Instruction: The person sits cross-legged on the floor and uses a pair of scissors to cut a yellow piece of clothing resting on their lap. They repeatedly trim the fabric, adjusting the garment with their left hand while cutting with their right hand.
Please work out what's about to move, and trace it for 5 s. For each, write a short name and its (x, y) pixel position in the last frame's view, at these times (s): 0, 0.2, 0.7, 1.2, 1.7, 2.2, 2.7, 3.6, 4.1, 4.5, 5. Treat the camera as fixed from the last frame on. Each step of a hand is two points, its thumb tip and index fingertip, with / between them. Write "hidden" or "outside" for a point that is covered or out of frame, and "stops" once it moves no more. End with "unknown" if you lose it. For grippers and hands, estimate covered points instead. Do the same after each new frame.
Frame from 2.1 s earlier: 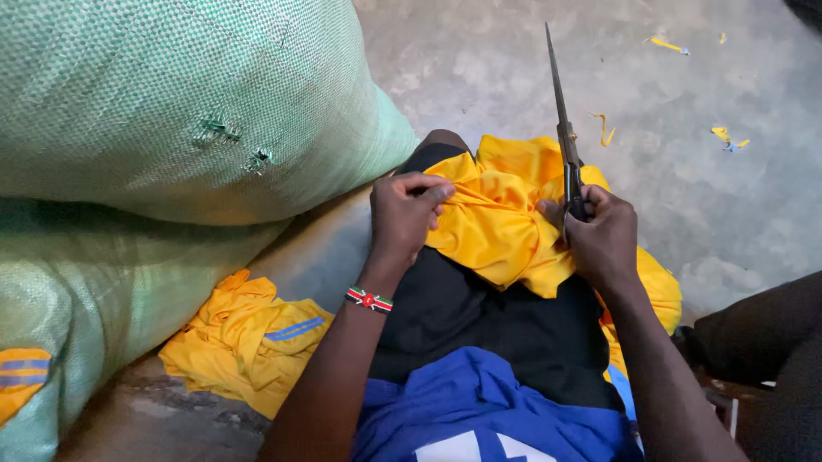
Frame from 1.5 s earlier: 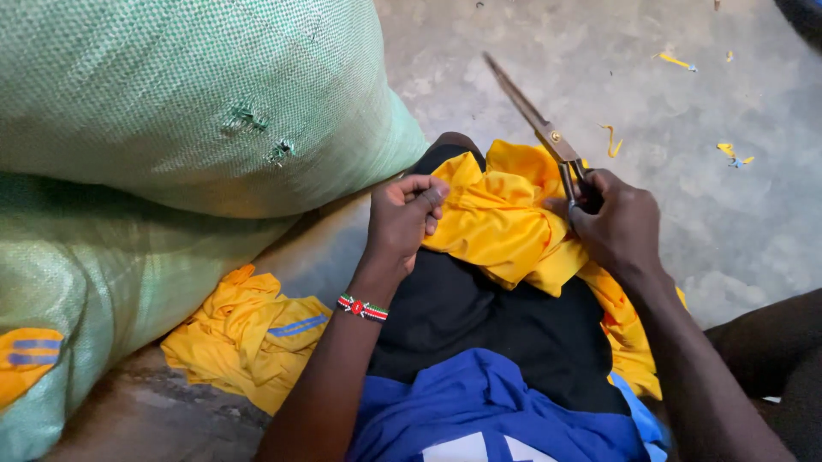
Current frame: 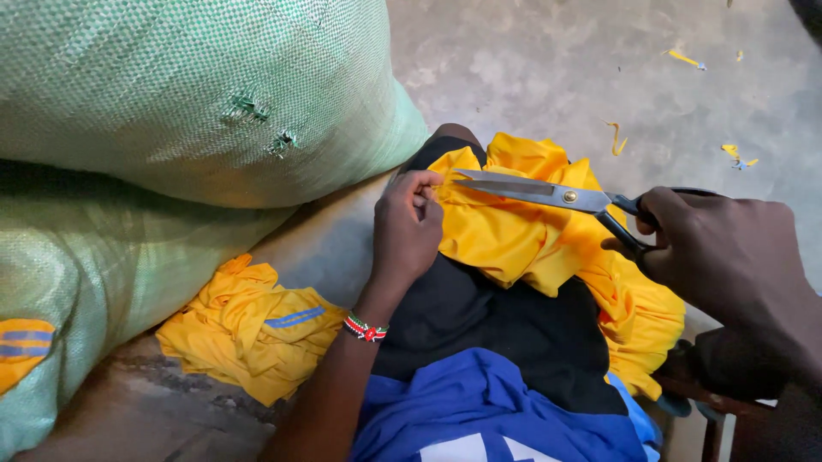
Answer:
large metal scissors with black handles: (569, 198) (570, 207) (565, 203) (541, 198) (533, 200) (539, 201) (559, 205) (562, 170) (520, 129) (548, 108) (561, 118)
left hand: (433, 206)/(441, 184) (445, 206)/(443, 184) (436, 190)/(437, 187) (440, 190)/(439, 184) (438, 192)/(437, 195) (324, 170)/(336, 192) (442, 185)/(445, 182) (368, 191)/(337, 148) (500, 233)/(498, 219) (478, 191)/(501, 161) (467, 199)/(465, 172)
right hand: (629, 252)/(665, 236) (632, 261)/(662, 246) (627, 267)/(667, 245) (610, 255)/(637, 224) (614, 238)/(621, 216) (583, 250)/(623, 236) (612, 261)/(647, 241) (581, 241)/(632, 234) (493, 213)/(517, 209) (527, 196)/(544, 191) (520, 188)/(537, 184)

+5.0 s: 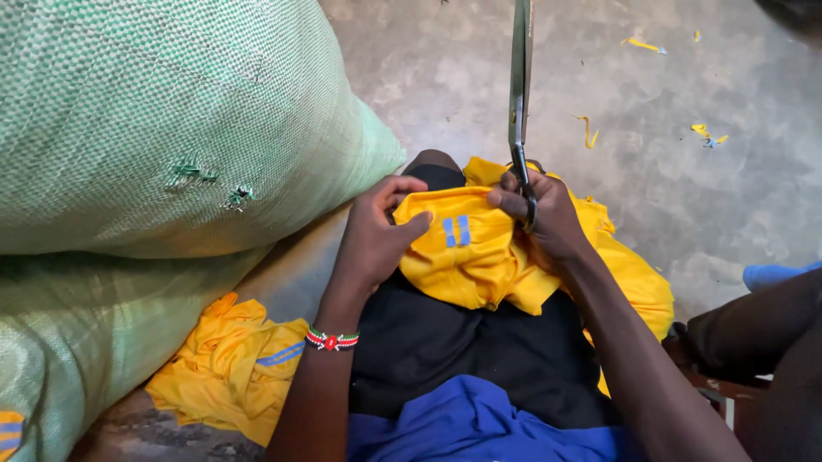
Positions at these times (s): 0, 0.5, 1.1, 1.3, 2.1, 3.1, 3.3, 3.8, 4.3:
large metal scissors with black handles: (518, 122) (509, 119) (519, 109) (515, 109) (479, 157) (504, 205) (494, 172) (484, 141) (485, 180)
yellow shirt with blue stripes: (501, 250) (504, 251) (509, 254) (508, 251) (489, 254) (500, 253) (506, 253) (490, 242) (483, 240)
left hand: (430, 219)/(426, 189) (449, 197)/(458, 172) (468, 221)/(468, 195) (465, 212)/(466, 198) (422, 198)/(418, 196) (407, 187)/(405, 186) (365, 190)/(339, 158) (407, 216)/(434, 232) (386, 179)/(385, 182)
right hand: (486, 198)/(502, 191) (478, 208)/(500, 194) (491, 199)/(511, 185) (488, 201)/(508, 186) (492, 225)/(523, 212) (558, 261)/(580, 234) (522, 239)/(556, 226) (461, 240)/(490, 230) (474, 254)/(506, 256)

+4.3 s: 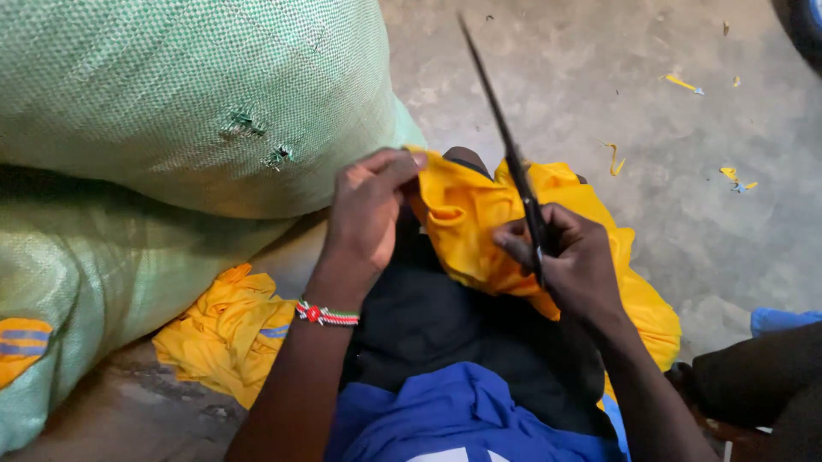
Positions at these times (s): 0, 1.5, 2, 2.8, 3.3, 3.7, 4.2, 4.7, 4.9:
large metal scissors with black handles: (518, 173) (532, 241) (525, 249) (519, 257) (508, 246) (520, 243) (510, 245) (515, 254) (517, 258)
yellow shirt with blue stripes: (507, 231) (534, 217) (532, 216) (533, 217) (536, 218) stops
left hand: (425, 159)/(424, 161) (473, 222)/(433, 172) (465, 234)/(443, 177) (462, 255)/(445, 211) (483, 254)/(449, 220) (450, 212)/(446, 192) (476, 239)/(468, 202) (449, 237)/(436, 175) (447, 239)/(433, 177)
right hand: (497, 243)/(528, 248) (538, 301)/(570, 286) (527, 321)/(559, 303) (518, 341)/(557, 299) (509, 332)/(547, 296) (522, 307)/(563, 293) (511, 321)/(551, 297) (515, 341)/(560, 311) (515, 347)/(565, 318)

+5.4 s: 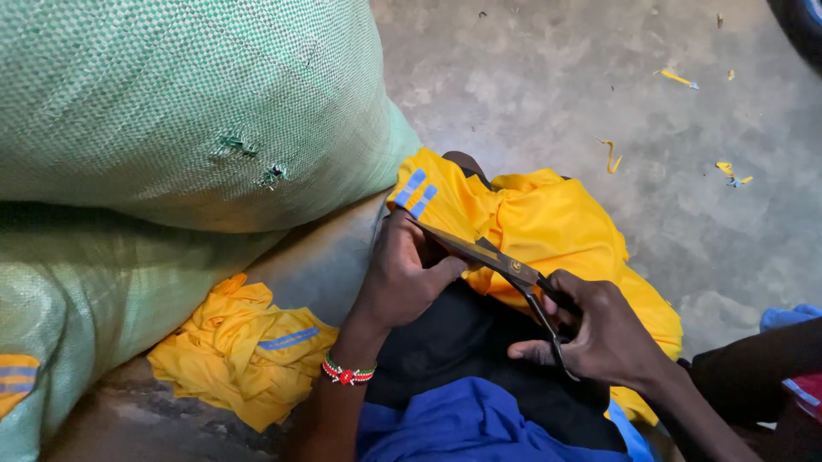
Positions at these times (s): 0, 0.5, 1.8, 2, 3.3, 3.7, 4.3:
large metal scissors with black handles: (514, 267) (518, 261) (528, 259) (531, 264) (515, 258) (538, 237) (621, 219)
yellow shirt with blue stripes: (542, 234) (549, 238) (565, 240) (564, 240) (561, 237) (536, 245) (561, 275)
left hand: (460, 261)/(424, 237) (476, 262)/(465, 203) (492, 250)/(480, 210) (473, 250)/(473, 213) (508, 280)/(479, 246) (412, 235)/(399, 188) (628, 427)/(656, 394)
right hand: (517, 360)/(564, 324) (521, 343)/(575, 326) (531, 345)/(571, 322) (523, 356)/(569, 324) (514, 346)/(554, 313) (542, 306)/(576, 300) (602, 274)/(592, 273)

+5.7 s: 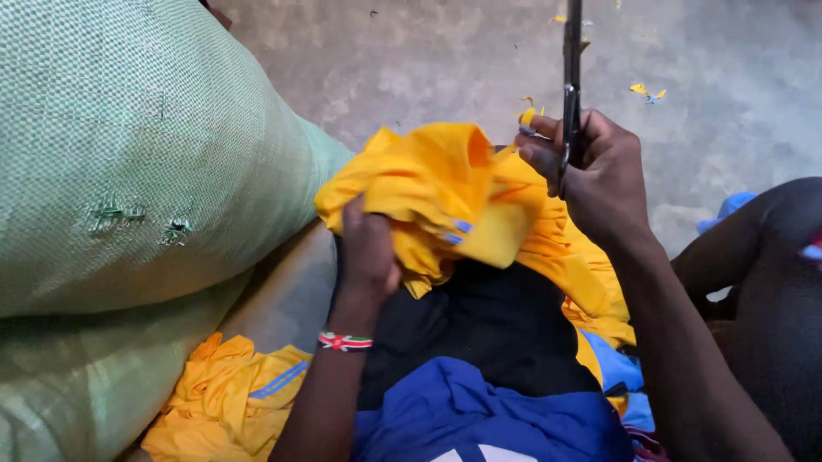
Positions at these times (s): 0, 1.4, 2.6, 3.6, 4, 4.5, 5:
large metal scissors with black handles: (572, 83) (537, 125) (442, 137) (447, 135) (444, 139) (450, 139) (507, 134)
yellow shirt with blue stripes: (456, 205) (467, 207) (426, 214) (417, 211) (418, 212) (420, 208) (444, 205)
left hand: (384, 185)/(380, 174) (396, 197)/(374, 211) (388, 233)/(366, 197) (125, 233)/(112, 234) (333, 264)/(321, 250) (327, 262)/(331, 260) (267, 229)/(274, 229)
right hand: (521, 149)/(554, 147) (508, 194)/(532, 197) (457, 206)/(465, 199) (459, 200)/(470, 196) (465, 203)/(470, 199) (471, 202)/(478, 198) (505, 202)/(523, 209)

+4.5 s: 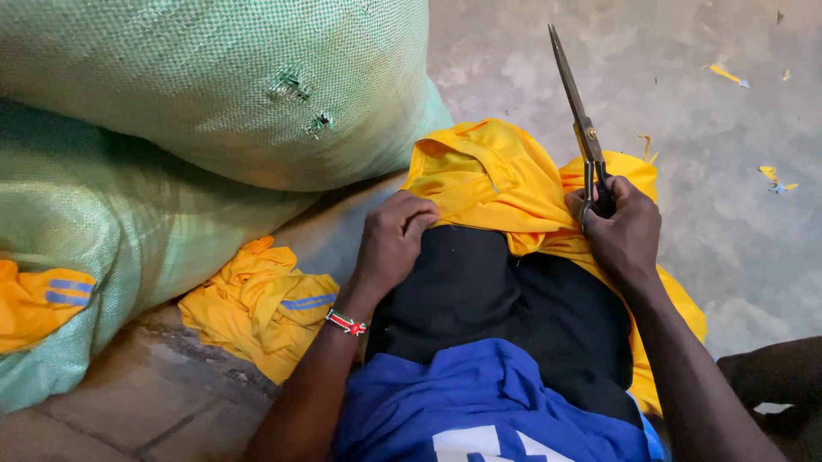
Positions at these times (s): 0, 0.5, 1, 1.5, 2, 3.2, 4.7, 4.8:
large metal scissors with black handles: (587, 139) (652, 151) (647, 165) (621, 208) (586, 174) (598, 164) (636, 235) (636, 241)
yellow shirt with blue stripes: (527, 195) (554, 200) (561, 205) (575, 223) (575, 216) (561, 211) (571, 207) (575, 207)
left hand: (436, 212)/(439, 212) (367, 166)/(373, 168) (372, 159)/(367, 168) (454, 212)/(461, 202) (534, 222)/(542, 192) (517, 206)/(522, 210) (509, 213)/(516, 206) (514, 208)/(519, 208)
right hand: (583, 206)/(591, 204) (620, 216)/(637, 228) (608, 254)/(623, 222) (605, 295)/(623, 280) (584, 243)/(603, 243) (603, 229)/(620, 231) (705, 299)/(719, 291) (698, 302)/(721, 299)

